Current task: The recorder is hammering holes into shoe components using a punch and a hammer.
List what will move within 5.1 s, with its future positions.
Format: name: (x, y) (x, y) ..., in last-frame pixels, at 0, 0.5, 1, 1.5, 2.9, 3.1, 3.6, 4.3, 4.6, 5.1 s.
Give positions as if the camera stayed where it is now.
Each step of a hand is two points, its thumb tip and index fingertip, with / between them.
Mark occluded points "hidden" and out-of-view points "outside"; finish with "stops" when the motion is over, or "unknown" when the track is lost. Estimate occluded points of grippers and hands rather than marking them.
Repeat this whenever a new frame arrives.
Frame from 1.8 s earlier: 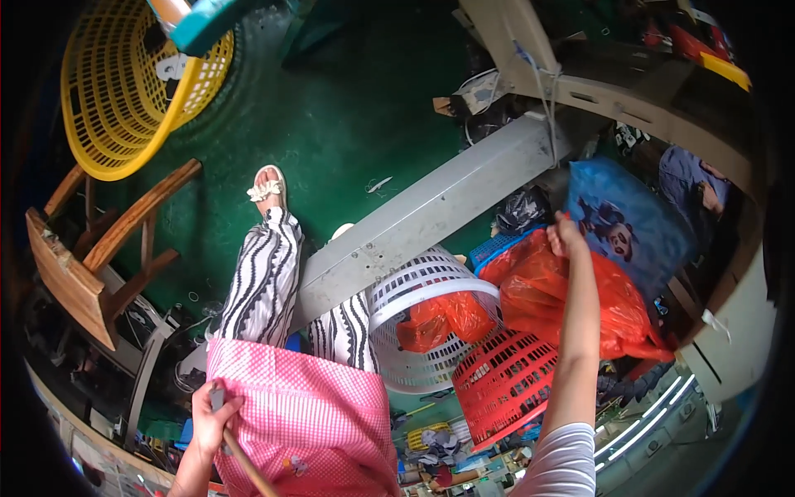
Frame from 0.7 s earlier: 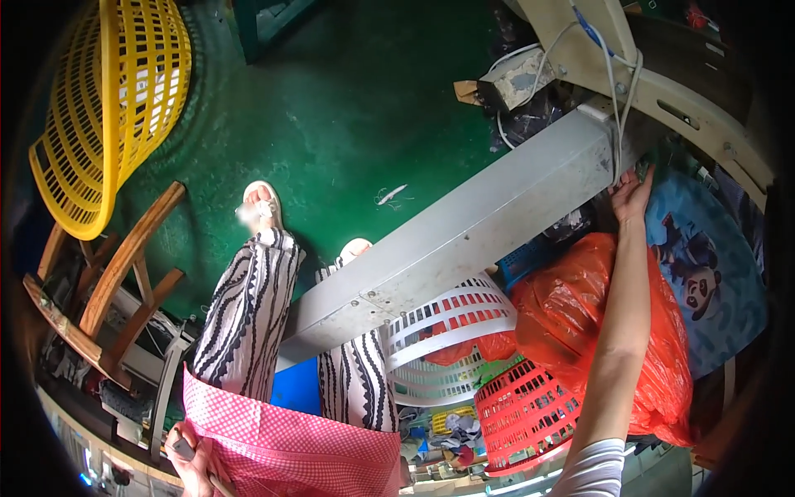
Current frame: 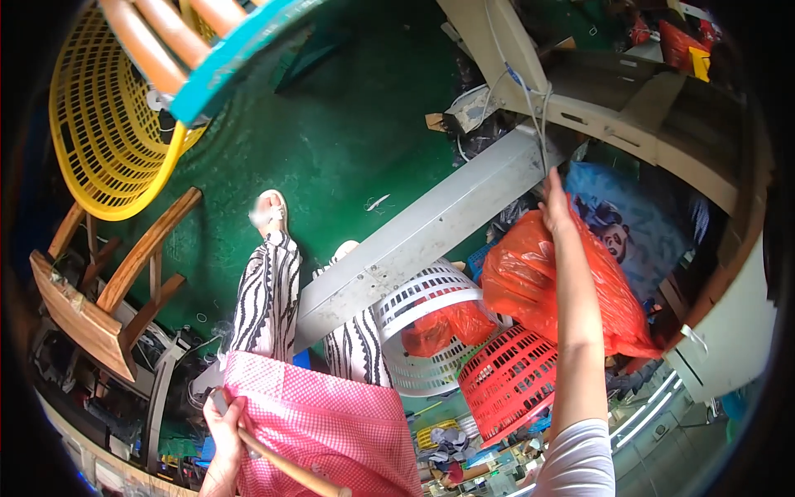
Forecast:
hammer with wooden handle: (263, 452) (280, 443) outside hidden hidden hidden hidden hidden hidden hidden
left hand: (240, 399)/(230, 406) (245, 404)/(239, 402) (151, 460)/(139, 451) unknown
right hand: (553, 167)/(549, 175) (425, 341)/(423, 336) outside unknown

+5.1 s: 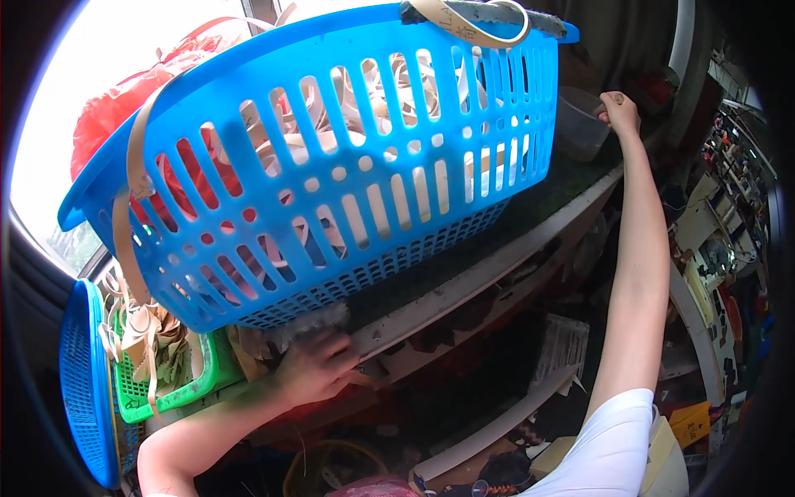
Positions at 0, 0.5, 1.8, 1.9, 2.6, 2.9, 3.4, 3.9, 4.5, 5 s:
hammer with wooden handle: (601, 109) (593, 93) (607, 111) (607, 107) (604, 113) (626, 105) (660, 373) hidden hidden hidden
thin metal hole punch: hidden hidden hidden hidden hidden hidden (323, 477) outside hidden outside
left hand: (347, 371)/(346, 362) (346, 373)/(338, 366) (345, 375)/(341, 366) (343, 374)/(339, 365) (350, 371)/(349, 363) (358, 359)/(356, 353) (317, 483)/(311, 480) outside unknown
right hand: (599, 91)/(601, 99) (586, 74)/(594, 93) (612, 88)/(610, 98) (608, 86)/(606, 98) (610, 96)/(604, 100) (652, 115)/(645, 105) (659, 487)/(669, 459) unknown

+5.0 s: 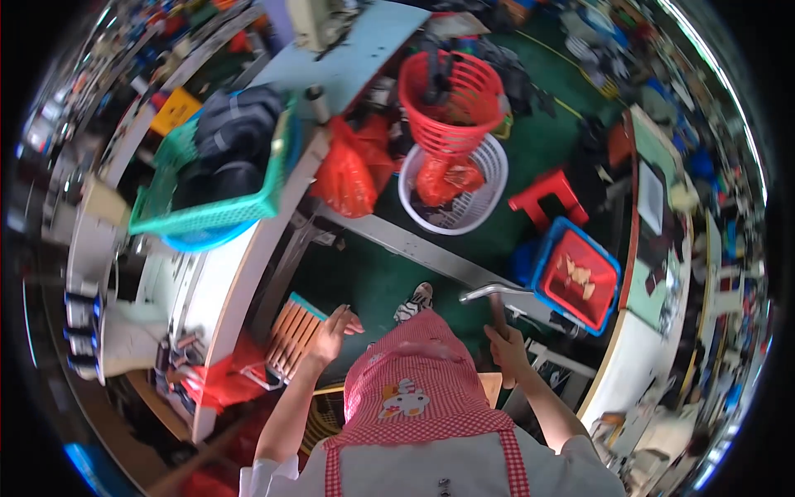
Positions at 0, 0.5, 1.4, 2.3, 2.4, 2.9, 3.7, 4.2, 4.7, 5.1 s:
hammer with wooden handle: (499, 318) (578, 347) (634, 235) (644, 224) (645, 223) (650, 218) stops
thin metal hole punch: (347, 308) hidden hidden hidden hidden hidden hidden hidden hidden (661, 195)
small dark brown scalloped leather piece: hidden hidden hidden hidden hidden (652, 176) (652, 176) (654, 170) (651, 158) (651, 158)
bunch of dark brown leather pieces: hidden hidden (657, 176) (657, 176) (658, 175) (658, 198) (657, 193) (661, 213) (663, 234) (659, 272)
left hand: (343, 312)/(356, 319) (354, 272)/(349, 280) (482, 140)/(471, 144) (507, 99)/(498, 105) (515, 94)/(506, 99) (561, 87)/(558, 87) (624, 125)/(616, 127) (647, 173)/(645, 166) (664, 169)/(660, 174) (661, 195)/(658, 198)
right hand: (487, 329)/(492, 342) (555, 347)/(550, 358) (626, 243)/(619, 251) (643, 187)/(656, 187) (646, 188)/(656, 184) (656, 207)/(656, 209) (654, 194)/(654, 197) (653, 179)/(656, 179) (671, 235)/(672, 236) (670, 261)/(672, 262)

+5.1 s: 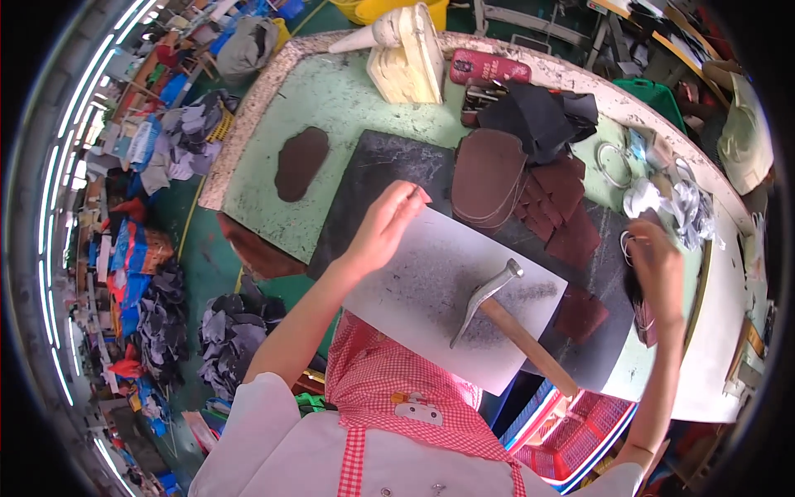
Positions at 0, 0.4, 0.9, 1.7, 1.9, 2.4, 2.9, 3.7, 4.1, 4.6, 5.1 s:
hammer with wooden handle: (509, 327) (509, 327) (509, 327) (504, 318) (526, 312) (499, 300) (511, 284) (478, 299) (479, 286) (471, 185) (478, 234)
thin metal hole punch: (414, 193) (390, 210) (376, 235) (426, 213) (456, 224) (463, 233) (464, 228) (413, 211) (417, 240) (351, 150) (345, 163)
bunch of dark brown leather pieces: (638, 283) (647, 265) stops
brown leather shoe upper piece: hidden (487, 175) (488, 182) (417, 273) (417, 273) (417, 273) (417, 273) (417, 273) (411, 263) (365, 166) (359, 164)
brown leather shoe upper piece: hidden hidden hidden (472, 178) (472, 178) (472, 178) (472, 178) (472, 178) (472, 178) (479, 160) (449, 190)
left hand: (417, 200)/(424, 204) (395, 224)/(403, 217) (368, 229)/(384, 222) (425, 230)/(434, 218) (451, 242)/(461, 233) (457, 247)/(463, 241) (456, 241)/(465, 237) (414, 224)/(422, 219) (411, 258)/(419, 249) (356, 159)/(358, 151) (355, 170)/(361, 163)
right hand: (634, 245)/(636, 232) (474, 224)/(478, 193) (489, 210)/(486, 193) (506, 334)/(520, 309) (519, 320)/(524, 316) (486, 306)/(494, 313) (497, 297)/(506, 293) (468, 307)/(475, 313) (463, 295)/(474, 293) (472, 200)/(487, 176) (478, 247)/(480, 234)

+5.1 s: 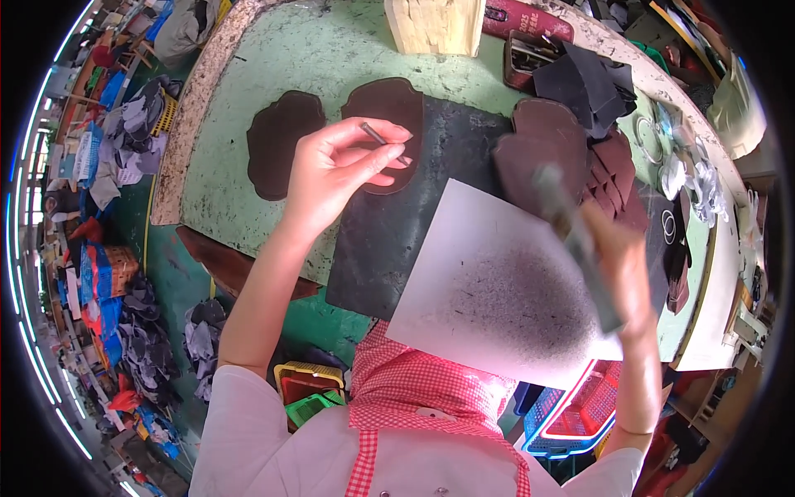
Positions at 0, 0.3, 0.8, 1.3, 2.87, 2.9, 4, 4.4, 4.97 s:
hammer with wooden handle: (578, 236) (521, 334) (575, 299) (601, 260) (583, 202) (585, 204) (577, 302) (600, 275) (579, 289)
thin metal hole punch: (376, 137) (485, 192) (518, 197) (518, 222) (390, 128) (391, 131) (521, 214) (518, 235) (489, 214)
brown leather shoe upper piece: (534, 176) (495, 261) (493, 273) (493, 273) (401, 160) (401, 161) (388, 152) stops
brown leather shoe upper piece: (549, 124) (549, 124) (549, 124) (549, 124) (555, 174) (557, 178) (489, 281) stops
left hand: (396, 146)/(402, 136) (493, 216)/(500, 204) (521, 216)/(528, 208) (511, 231)/(519, 218) (395, 144)/(399, 133) (400, 146)/(405, 135) (519, 234)/(522, 225) (505, 246)/(514, 234) (492, 229)/(493, 230)
right hand: (569, 248)/(573, 232) (518, 349)/(526, 321) (554, 312)/(560, 313) (584, 273)/(591, 246) (571, 199)/(573, 178) (574, 200)/(575, 180) (557, 311)/(561, 314) (572, 297)/(587, 255) (561, 297)/(566, 294)

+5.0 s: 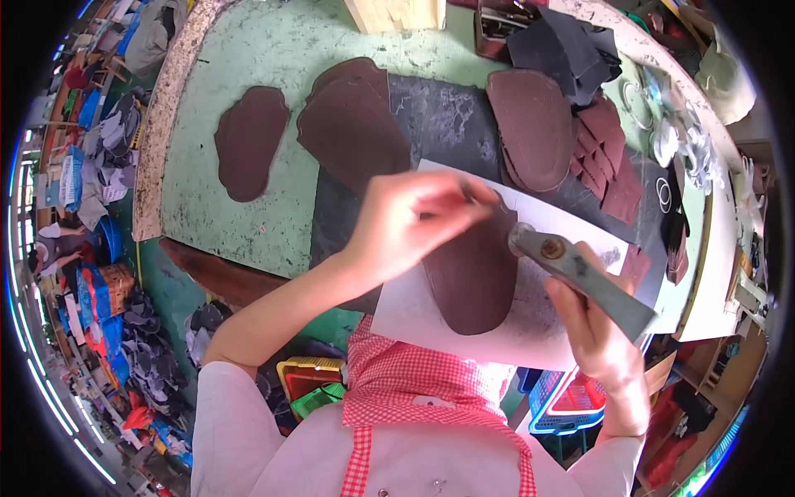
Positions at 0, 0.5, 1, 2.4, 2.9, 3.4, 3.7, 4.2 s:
hammer with wooden handle: (574, 273) (563, 265) (566, 174) (599, 288) (616, 254) (574, 282) (581, 273) (572, 177)
thin metal hole punch: (470, 195) (496, 271) (369, 114) (528, 204) (512, 194) (493, 204) (516, 254) (354, 101)
brown leather shoe upper piece: (472, 266) (487, 284) (367, 152) (363, 138) (363, 138) (363, 138) (363, 138) hidden
brown leather shoe upper piece: (532, 129) (532, 129) (533, 132) (493, 268) (493, 268) (493, 268) (492, 265) (372, 131)
left hand: (475, 211)/(475, 212) (487, 277)/(502, 268) (374, 131)/(375, 115) (522, 219)/(528, 210) (506, 213)/(516, 203) (501, 218)/(505, 215) (509, 281)/(524, 271) (368, 121)/(368, 113)
right hand: (554, 283)/(560, 278) (542, 277)/(545, 268) (561, 179)/(562, 155) (573, 296)/(579, 289) (593, 266)/(595, 232) (555, 286)/(563, 281) (554, 278)/(557, 274) (557, 174)/(560, 152)

